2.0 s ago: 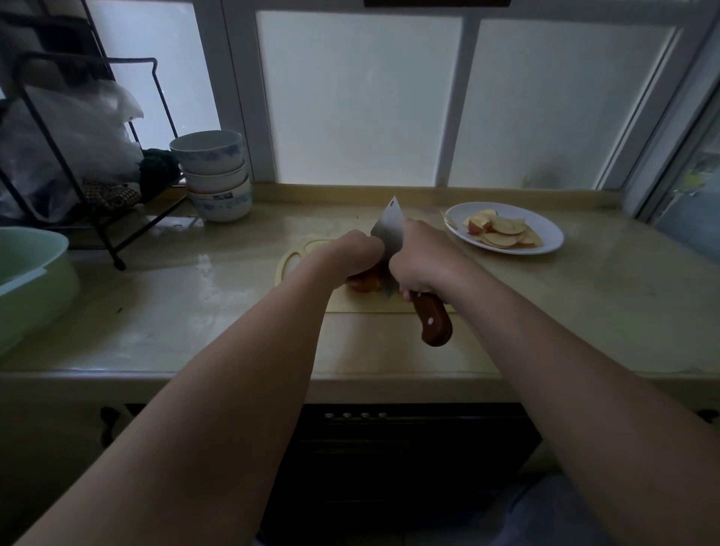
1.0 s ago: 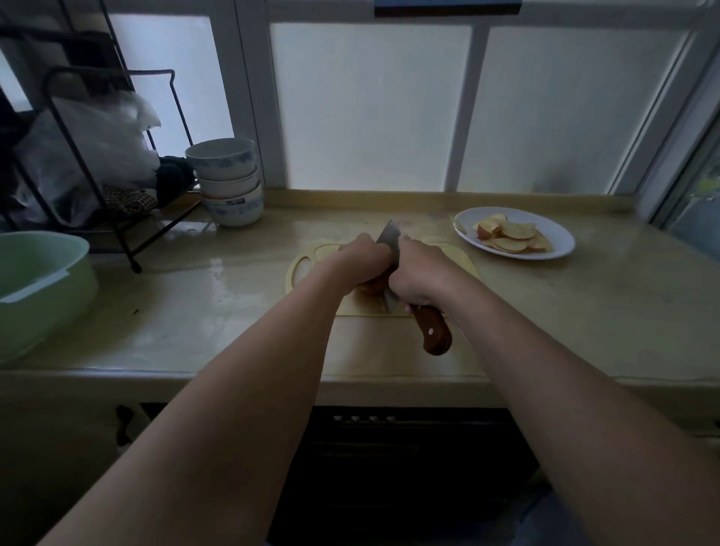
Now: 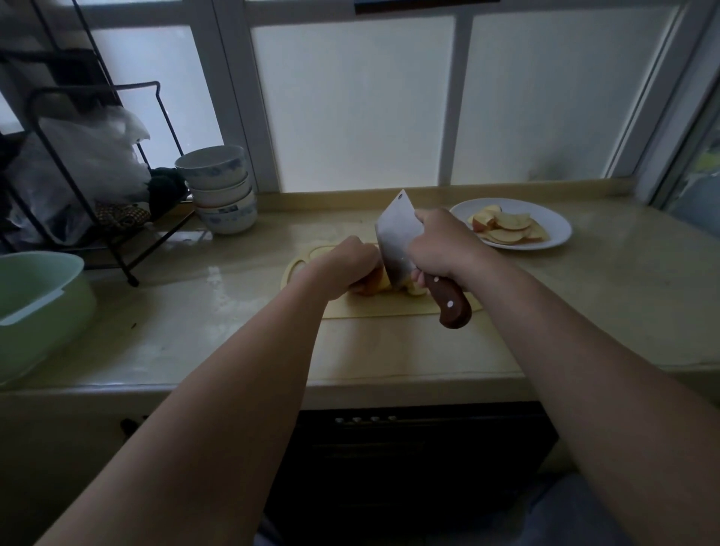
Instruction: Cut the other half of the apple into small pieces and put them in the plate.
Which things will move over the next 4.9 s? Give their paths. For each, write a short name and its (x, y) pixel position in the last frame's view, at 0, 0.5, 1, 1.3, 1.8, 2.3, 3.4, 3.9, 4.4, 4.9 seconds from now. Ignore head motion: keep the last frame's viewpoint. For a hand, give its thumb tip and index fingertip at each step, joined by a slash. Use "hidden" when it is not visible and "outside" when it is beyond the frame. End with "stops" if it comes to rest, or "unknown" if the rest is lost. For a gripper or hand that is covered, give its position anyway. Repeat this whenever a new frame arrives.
cleaver with wooden handle: (405, 247) (403, 247) (397, 253) (392, 253) (382, 267) (399, 275) (398, 248) (391, 252) (382, 255) (377, 262)
left hand: (370, 266)/(374, 272) (371, 261)/(372, 268) (373, 262)/(373, 264) stops
right hand: (424, 247)/(415, 204) (421, 248)/(414, 209) (417, 260)/(407, 252) (409, 257)/(401, 252) (391, 272)/(384, 252) (418, 276)/(400, 260) (415, 251)/(406, 218) (407, 257)/(400, 257) (399, 262)/(394, 264) (383, 266)/(384, 242)

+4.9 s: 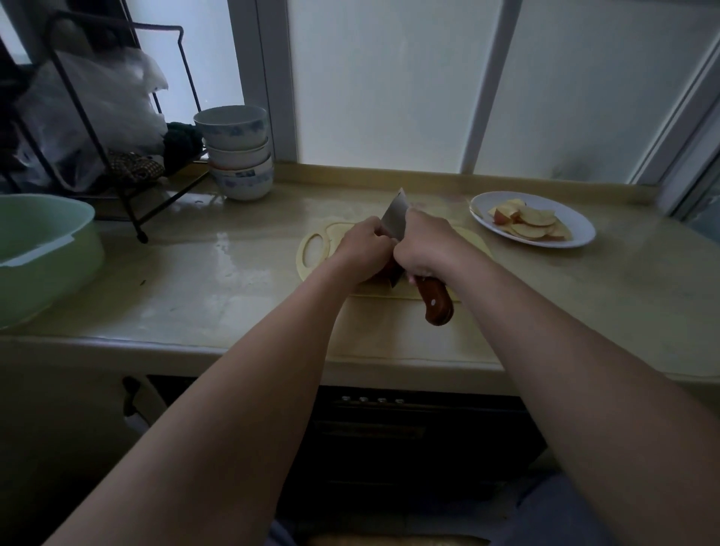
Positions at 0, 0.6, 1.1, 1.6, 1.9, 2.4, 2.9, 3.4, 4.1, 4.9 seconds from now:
cleaver with wooden handle: (399, 243) (442, 239) (438, 235) (431, 235) (429, 236) (421, 233) (418, 230) (420, 238) (397, 248) (403, 254)
left hand: (391, 243)/(392, 242) (394, 249)/(390, 248) (392, 251)/(390, 249) (389, 250)/(390, 248) (388, 251)/(390, 249) (388, 249)/(386, 246) (391, 258)/(391, 247) (388, 256)/(387, 243) (390, 254)/(388, 253) (388, 262)/(390, 257)
right hand: (407, 247)/(409, 223) (459, 238)/(452, 191) (456, 238)/(446, 190) (453, 239)/(440, 189) (451, 239)/(439, 192) (441, 245)/(432, 251) (436, 242)/(422, 232) (438, 249)/(430, 235) (411, 254)/(402, 231) (413, 249)/(404, 224)

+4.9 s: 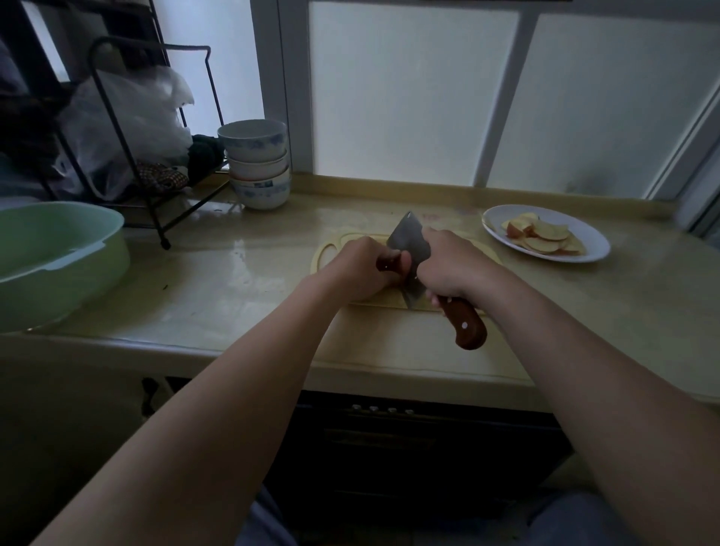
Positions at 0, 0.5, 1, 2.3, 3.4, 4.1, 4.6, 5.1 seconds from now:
cleaver with wooden handle: (416, 266) (437, 240) (437, 244) (436, 245) (442, 251) (439, 252) (427, 249) (413, 254)
right hand: (426, 261)/(418, 236) (453, 243)/(445, 192) (456, 248)/(447, 198) (451, 258)/(452, 202) (458, 253)/(449, 209) (455, 255)/(445, 208) (444, 249)/(430, 210) (418, 256)/(411, 231)

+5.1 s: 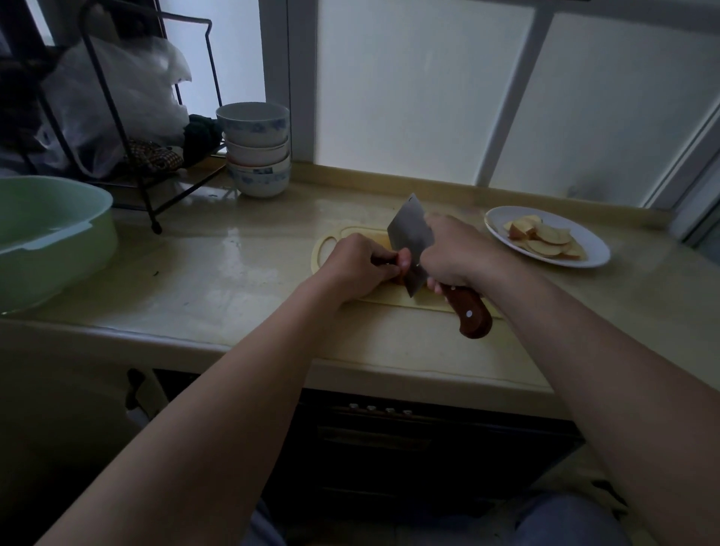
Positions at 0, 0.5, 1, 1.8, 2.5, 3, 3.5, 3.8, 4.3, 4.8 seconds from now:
cleaver with wooden handle: (420, 251) (422, 265) (433, 236) (441, 241) (451, 242) (457, 241) (452, 242) (453, 243) (425, 247) (418, 248)
red apple half: (403, 265) (403, 265) (405, 264) (407, 265) (406, 262) (395, 260) (388, 253) (383, 248) (381, 262) (379, 261)
left hand: (401, 267)/(402, 258) (397, 267)/(404, 254) (404, 267)/(406, 254) (399, 270)/(404, 262) (411, 261)/(401, 250) (401, 251)/(401, 239) (388, 227)/(393, 227) (377, 244)/(384, 244) (383, 250)/(380, 263) (389, 248)/(383, 255)
right hand: (425, 253)/(418, 227) (437, 267)/(418, 232) (449, 248)/(442, 185) (457, 251)/(457, 197) (470, 251)/(452, 207) (477, 252)/(458, 205) (470, 254)/(452, 210) (471, 254)/(453, 210) (442, 251)/(429, 192) (433, 256)/(416, 208)

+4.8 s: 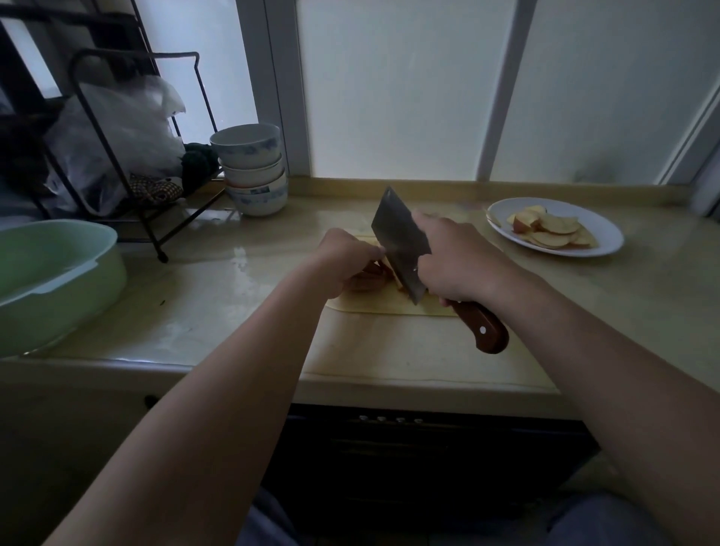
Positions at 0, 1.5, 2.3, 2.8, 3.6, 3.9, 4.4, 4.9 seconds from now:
cleaver with wooden handle: (413, 254) (424, 245) (414, 227) (412, 229) (413, 230) (415, 234) (410, 232) (406, 237)
red apple half: (378, 269) (386, 258) stops
left hand: (386, 256)/(381, 263) (377, 252)/(388, 239) stops
right hand: (427, 262)/(408, 214) (442, 249)/(422, 202) (437, 232)/(413, 196) (433, 233)/(407, 198) (432, 231)/(411, 199) (432, 235)/(411, 203) (427, 240)/(405, 205) (423, 243)/(400, 208)

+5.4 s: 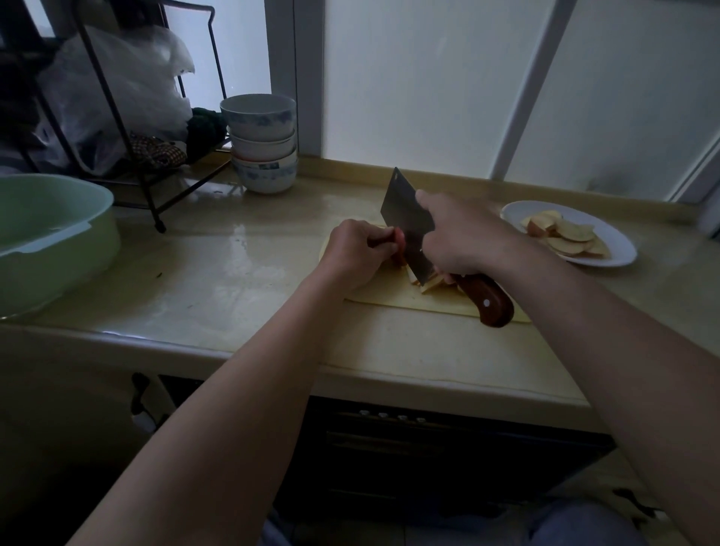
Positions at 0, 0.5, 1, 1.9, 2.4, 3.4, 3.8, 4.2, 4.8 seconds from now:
cleaver with wooden handle: (420, 234) (408, 246) (412, 247) (431, 210) (430, 214) (432, 231) (422, 243) (414, 249) (505, 226)
left hand: (393, 244)/(395, 230) (395, 245)/(401, 238) (395, 245)/(397, 236) (394, 251)/(395, 235) (394, 251)/(396, 235) (389, 245)/(393, 240) (390, 244)/(393, 240) (390, 241)/(394, 238) (410, 248)/(408, 242)
right hand: (433, 242)/(415, 203) (420, 249)/(403, 220) (427, 247)/(402, 208) (448, 210)/(428, 155) (450, 217)/(425, 169) (449, 231)/(420, 171) (436, 240)/(409, 188) (429, 247)/(400, 203) (517, 231)/(515, 192)

